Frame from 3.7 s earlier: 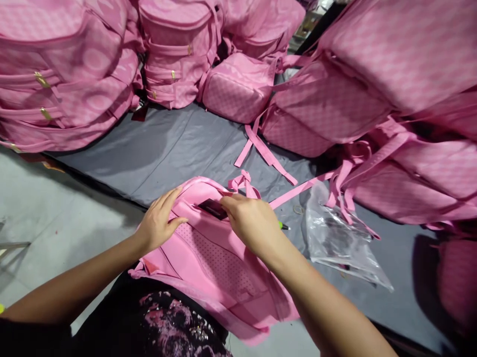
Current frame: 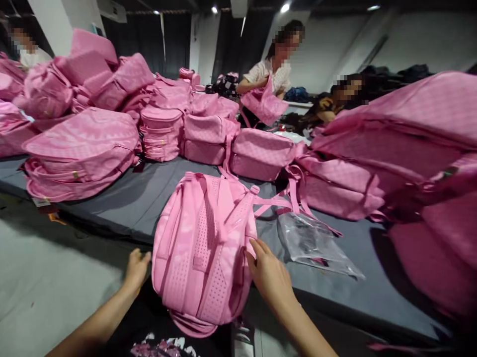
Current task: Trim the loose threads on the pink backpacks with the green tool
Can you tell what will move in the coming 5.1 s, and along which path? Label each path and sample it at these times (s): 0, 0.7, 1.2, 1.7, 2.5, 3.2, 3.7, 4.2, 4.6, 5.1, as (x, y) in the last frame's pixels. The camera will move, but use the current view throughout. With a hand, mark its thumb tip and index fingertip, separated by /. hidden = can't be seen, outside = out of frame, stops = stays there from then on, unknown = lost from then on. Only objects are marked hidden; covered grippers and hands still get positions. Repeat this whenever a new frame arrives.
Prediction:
pink backpack: (203, 248) (197, 237) (201, 236) (211, 228) (204, 227) (203, 224) (204, 220) (204, 218) (197, 220) (216, 215)
left hand: (154, 240)/(158, 235) (205, 261)/(217, 253) (232, 227)/(225, 219) (233, 229)/(229, 221) (226, 225)/(230, 211) (229, 230)/(226, 226) (229, 226)/(224, 227) stops
right hand: (252, 248)/(248, 237) (237, 252)/(245, 248) (236, 251)/(245, 250) (243, 249)/(248, 238) (245, 229)/(243, 228) (236, 229)/(236, 232) (236, 227)/(236, 232) (236, 228)/(236, 233) (234, 229)/(231, 232) (234, 231)/(232, 232)

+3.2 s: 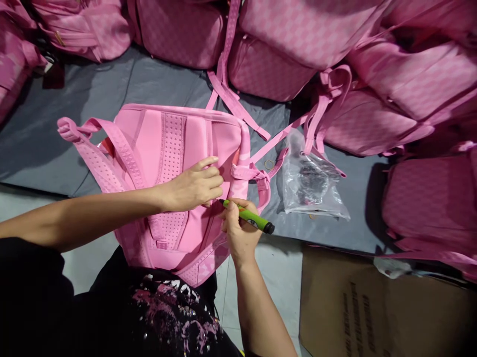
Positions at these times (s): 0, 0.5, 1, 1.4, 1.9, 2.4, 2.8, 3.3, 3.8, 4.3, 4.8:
pink backpack: (177, 190) (178, 187) (177, 183) (166, 191) (196, 190) (202, 279) (186, 274) (192, 258) (198, 247) (196, 240) (201, 238)
green thread trimming tool: (250, 217) (247, 214) (251, 215) (245, 214) (245, 224) (222, 271) (227, 280) (227, 274) (249, 236) (228, 188) (230, 190)
left hand: (218, 197)/(213, 191) (218, 194)/(210, 194) (215, 195)/(209, 195) (214, 197)/(207, 199) unknown
right hand: (228, 201)/(227, 201) (229, 198)/(228, 201) (228, 200)/(228, 202) (226, 201)/(221, 202) (227, 213)/(223, 210) (201, 269)/(197, 241) (209, 257)/(209, 248) (211, 251)/(210, 243) (231, 218)/(244, 199) (217, 197)/(231, 163) (218, 192)/(233, 165)

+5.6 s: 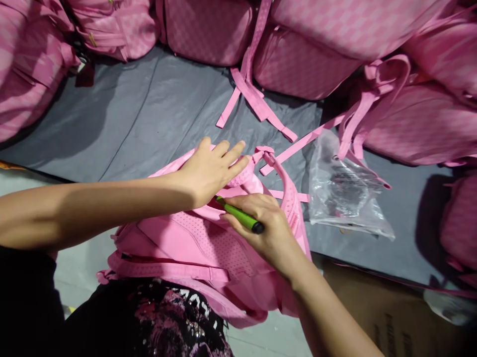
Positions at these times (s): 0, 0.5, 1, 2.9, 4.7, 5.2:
pink backpack: (209, 243) (212, 245) (213, 258) (217, 243) hidden (212, 239)
green thread trimming tool: (241, 216) (242, 222) (221, 220) (207, 206) hidden hidden
clear plastic bag of tags: (345, 193) (345, 193) (345, 193) (345, 193) (357, 193) (363, 203)
left hand: (217, 182)/(250, 161) (216, 182)/(248, 160) (192, 186)/(244, 155) (183, 171)/(210, 137) unknown
right hand: (225, 214)/(223, 204) (222, 215)/(222, 206) (211, 217)/(211, 206) (194, 201)/(192, 190) (349, 207)/(364, 206) unknown

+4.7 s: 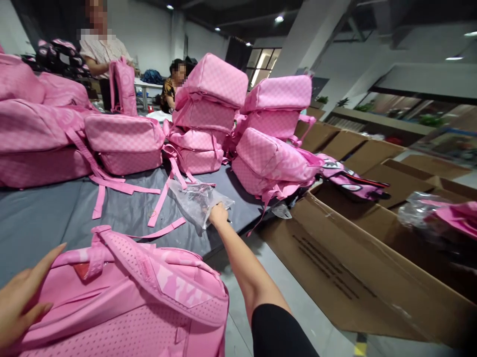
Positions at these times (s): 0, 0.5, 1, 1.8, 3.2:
pink backpack: hidden (115, 331) outside outside outside
green thread trimming tool: hidden hidden (239, 225) (148, 295) (52, 350)
black card tag: hidden hidden (225, 225) (113, 298) hidden
clear plastic bag of tags: (200, 203) (206, 204) (211, 204) stops

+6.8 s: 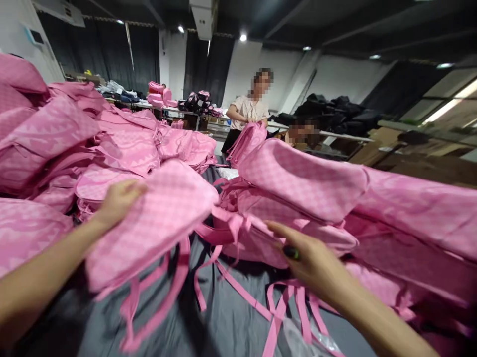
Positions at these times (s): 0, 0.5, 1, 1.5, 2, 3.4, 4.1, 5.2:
pink backpack: (153, 226) outside (169, 344) (148, 350) (146, 349) outside (145, 330) outside
green thread trimming tool: (288, 251) outside (219, 296) outside (211, 346) (175, 307) (181, 261) (195, 309)
left hand: (145, 190)/(145, 194) (129, 241)/(127, 242) (160, 315)/(163, 289) (175, 303)/(175, 293) (174, 311)/(171, 307) (168, 307)/(169, 309) (152, 273)/(146, 261) (173, 312)/(170, 318)
right hand: (281, 243)/(261, 219) (218, 352)/(210, 328) (209, 299)/(209, 294) (198, 345)/(202, 348) (204, 342)/(205, 335) (176, 304)/(173, 300) (162, 263)/(160, 263) (183, 306)/(192, 315)

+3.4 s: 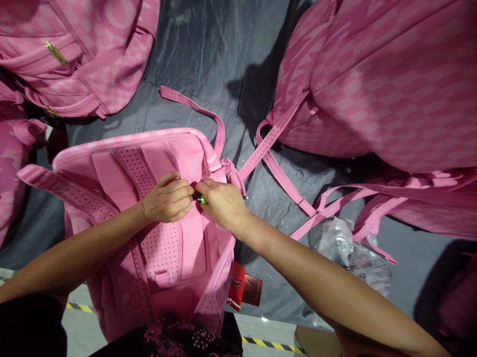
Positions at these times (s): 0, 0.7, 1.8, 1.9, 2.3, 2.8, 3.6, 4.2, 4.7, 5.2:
pink backpack: (149, 238) (150, 236) (152, 232) (149, 230) (147, 223) (159, 235) (152, 275) (141, 235) (140, 230) (141, 216)
green thread trimming tool: (200, 198) (212, 137) (232, 206) (232, 205) (266, 196) (240, 204) (245, 207) (173, 171) (191, 193) (205, 211)
left hand: (190, 201)/(191, 202) (151, 156)/(135, 133) (197, 209)/(192, 215) (196, 210)/(192, 215) (196, 207)/(194, 214) (197, 212)/(195, 217) (194, 216)/(194, 211) (126, 159)/(122, 151) (127, 158)/(122, 149) (134, 169)/(127, 146)
right hand: (201, 196)/(196, 191) (169, 138)/(167, 140) (213, 201)/(226, 209) (213, 201)/(225, 206) (308, 167)/(248, 176) (222, 199)/(221, 204) (225, 198)/(215, 201) (172, 172)/(162, 167) (198, 205)/(193, 205) (206, 212)/(197, 212)

